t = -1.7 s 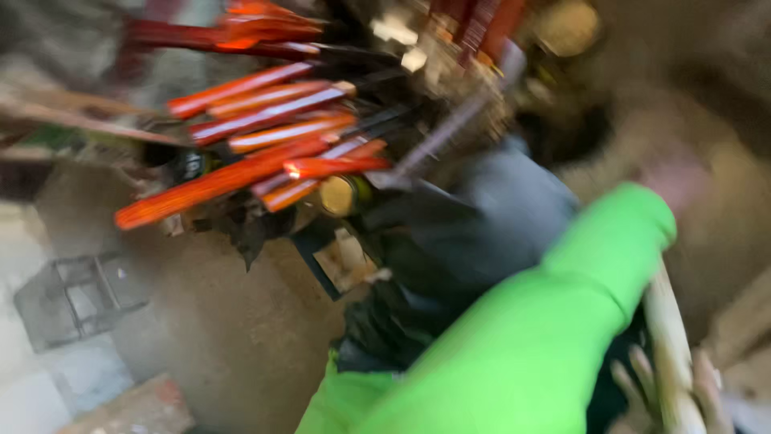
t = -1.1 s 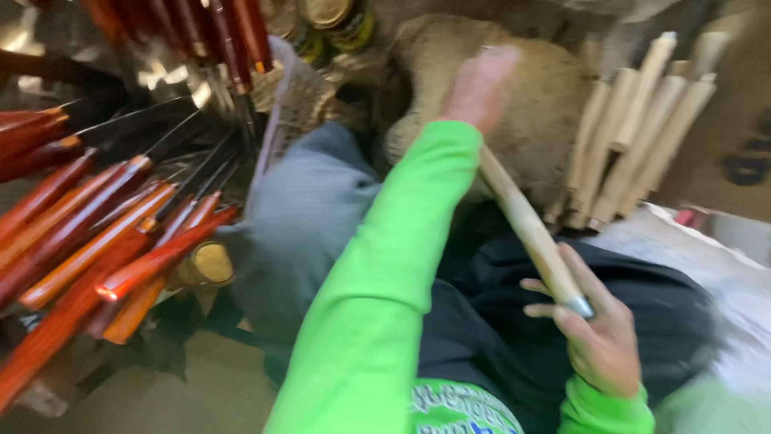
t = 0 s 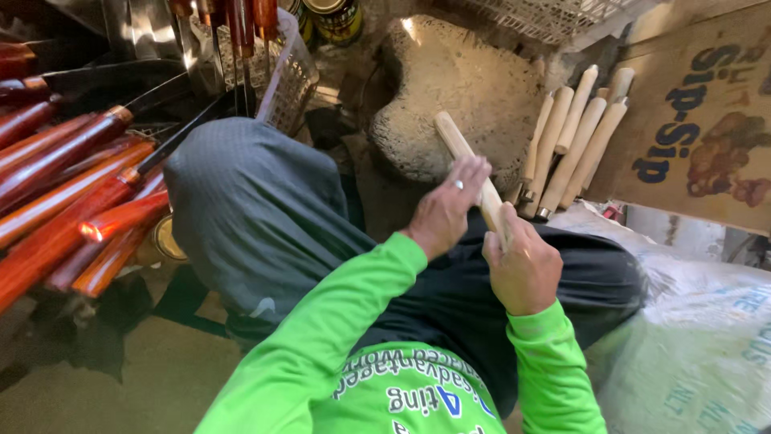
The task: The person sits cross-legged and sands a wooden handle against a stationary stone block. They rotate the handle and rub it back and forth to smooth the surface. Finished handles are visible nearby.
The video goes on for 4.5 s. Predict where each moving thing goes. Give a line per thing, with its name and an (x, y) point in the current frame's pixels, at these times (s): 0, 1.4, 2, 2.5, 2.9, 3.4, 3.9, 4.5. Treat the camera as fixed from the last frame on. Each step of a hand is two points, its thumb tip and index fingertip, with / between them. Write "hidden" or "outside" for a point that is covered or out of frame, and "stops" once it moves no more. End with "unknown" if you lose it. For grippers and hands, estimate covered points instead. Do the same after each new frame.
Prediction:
pale wooden handle with metal ferrule: (477, 178) (489, 172) (504, 159) (518, 140) (505, 134) (493, 137) (489, 143) (487, 148)
left hand: (462, 187)/(482, 154) (463, 155)/(479, 115) (468, 146)/(489, 102) (467, 124)/(473, 87) (489, 151)/(493, 101) (472, 140)/(481, 96) (471, 151)/(486, 108) (467, 151)/(480, 111)
right hand: (491, 236)/(506, 203) (512, 220)/(525, 193) (538, 192)/(545, 169) (554, 170)/(554, 139) (543, 163)/(547, 136) (521, 167)/(528, 144) (516, 179)/(525, 151) (514, 191)/(525, 161)

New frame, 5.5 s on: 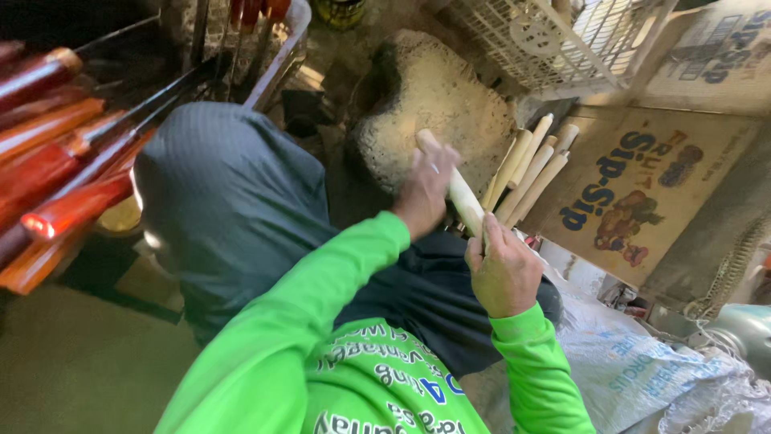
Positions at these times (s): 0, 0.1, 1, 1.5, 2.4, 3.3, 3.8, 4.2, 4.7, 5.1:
left hand: (449, 182)/(466, 149) (459, 190)/(480, 162) (436, 176)/(460, 144) (443, 164)/(459, 136) (443, 164)/(457, 138) (443, 178)/(464, 145) (442, 180)/(458, 147) (445, 166)/(459, 137) (452, 174)/(472, 144) (452, 178)/(474, 149)
right hand: (474, 239)/(486, 214) (473, 238)/(486, 213) (468, 237)/(481, 212) (475, 235)/(488, 210) (479, 234)/(491, 210) (480, 235)/(493, 214) (484, 230)/(497, 210) (490, 227)/(500, 210) (494, 223)/(503, 208) (492, 221)/(503, 207)

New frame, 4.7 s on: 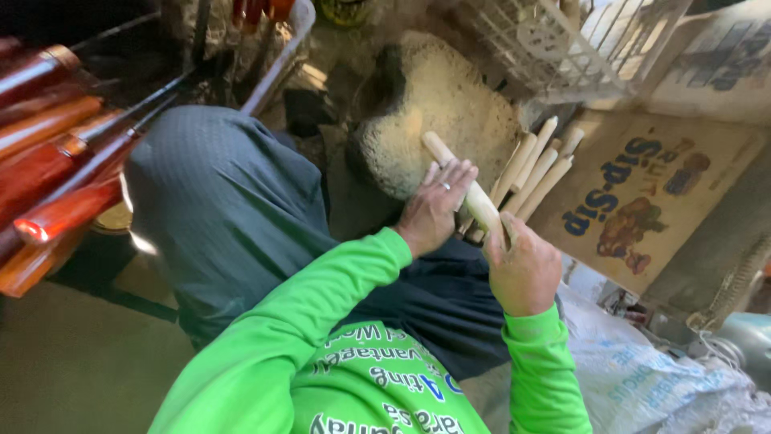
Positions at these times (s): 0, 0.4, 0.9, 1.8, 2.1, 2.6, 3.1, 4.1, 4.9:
pale wooden handle with metal ferrule: (470, 190) (469, 190) (463, 191) (457, 194) (456, 193) (454, 195) (456, 193) (459, 192) (463, 193)
left hand: (449, 180)/(471, 150) (449, 184)/(472, 155) (448, 192)/(458, 160) (442, 187)/(466, 164) (439, 185)/(456, 164) (433, 180)/(458, 162) (436, 180)/(454, 157) (437, 183)/(458, 160) (446, 176)/(466, 156)
right hand: (492, 231)/(501, 216) (490, 230)/(501, 215) (481, 237)/(494, 216) (465, 248)/(482, 221) (465, 246)/(480, 219) (463, 247)/(478, 219) (468, 246)/(481, 219) (473, 241)/(487, 219) (482, 242)/(495, 220)

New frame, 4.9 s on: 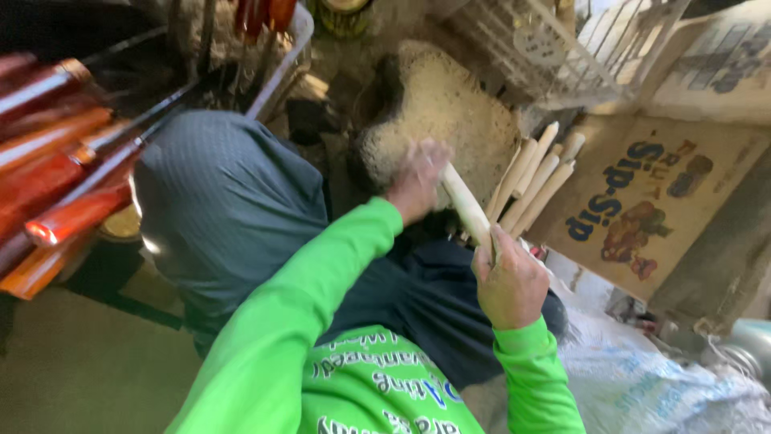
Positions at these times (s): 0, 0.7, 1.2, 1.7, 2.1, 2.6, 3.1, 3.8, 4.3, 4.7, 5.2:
left hand: (445, 183)/(465, 163) (444, 167)/(458, 139) (442, 165)/(458, 136) (451, 175)/(462, 138) (444, 157)/(461, 126) (447, 176)/(460, 143) (458, 194)/(477, 165) (453, 192)/(472, 165) (454, 196)/(476, 166) (455, 198)/(473, 166) (449, 186)/(463, 154)
right hand: (482, 247)/(495, 226) (490, 241)/(500, 226) (496, 241)/(505, 227) (491, 244)/(501, 229) (494, 243)/(501, 229) (490, 248)/(501, 228) (494, 243)/(500, 226) (491, 240)/(502, 221) (491, 237)/(500, 219) (495, 235)/(501, 217) (497, 232)/(504, 213)

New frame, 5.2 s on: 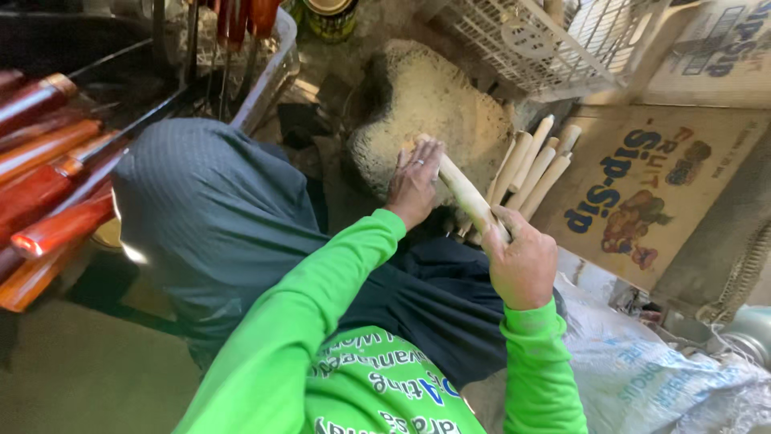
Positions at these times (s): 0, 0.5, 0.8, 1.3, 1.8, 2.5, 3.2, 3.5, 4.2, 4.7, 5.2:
left hand: (442, 182)/(455, 149) (441, 186)/(461, 162) (445, 185)/(463, 160) (453, 197)/(470, 172) (456, 191)/(470, 162) (445, 174)/(456, 141) (440, 195)/(450, 158) (450, 189)/(464, 161) (448, 182)/(465, 146) (444, 188)/(462, 157) (446, 195)/(463, 168)
right hand: (491, 226)/(497, 208) (485, 230)/(493, 212) (486, 229)/(493, 213) (484, 230)/(491, 212) (487, 232)/(493, 213) (488, 234)/(495, 218) (494, 241)/(498, 222) (503, 241)/(501, 226) (475, 262)/(490, 227) (477, 253)/(487, 224) (468, 252)/(481, 222)

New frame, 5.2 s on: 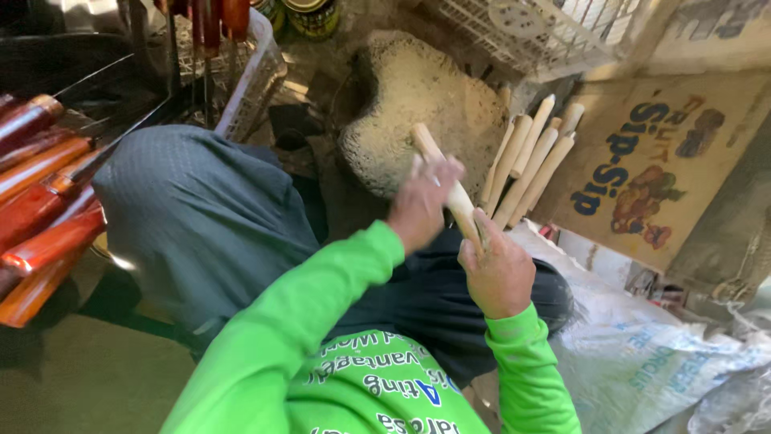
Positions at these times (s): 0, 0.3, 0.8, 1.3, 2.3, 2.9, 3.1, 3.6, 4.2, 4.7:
pale wooden handle with metal ferrule: (453, 189) (454, 191) (453, 189) (452, 189) (452, 191) (453, 192) (452, 191) (449, 201) (440, 202) (436, 203)
small piece of sandpaper: (437, 174) (436, 174) (445, 210) (440, 198) hidden hidden hidden hidden (420, 184) hidden
left hand: (442, 186)/(458, 156) (439, 185)/(451, 155) (438, 196)/(454, 164) (437, 193)/(453, 161) (435, 179)/(450, 151) (429, 171)/(444, 131) (433, 159)/(443, 123) (421, 163)/(438, 132) (417, 171)/(435, 138) (409, 164)/(428, 128)
right hand: (466, 243)/(478, 210) (466, 241)/(478, 211) (465, 243)/(476, 210) (462, 245)/(474, 210) (462, 242)/(477, 209) (464, 243)/(477, 211) (465, 244)/(476, 211) (461, 254)/(474, 221) (452, 258)/(468, 226) (448, 258)/(464, 225)

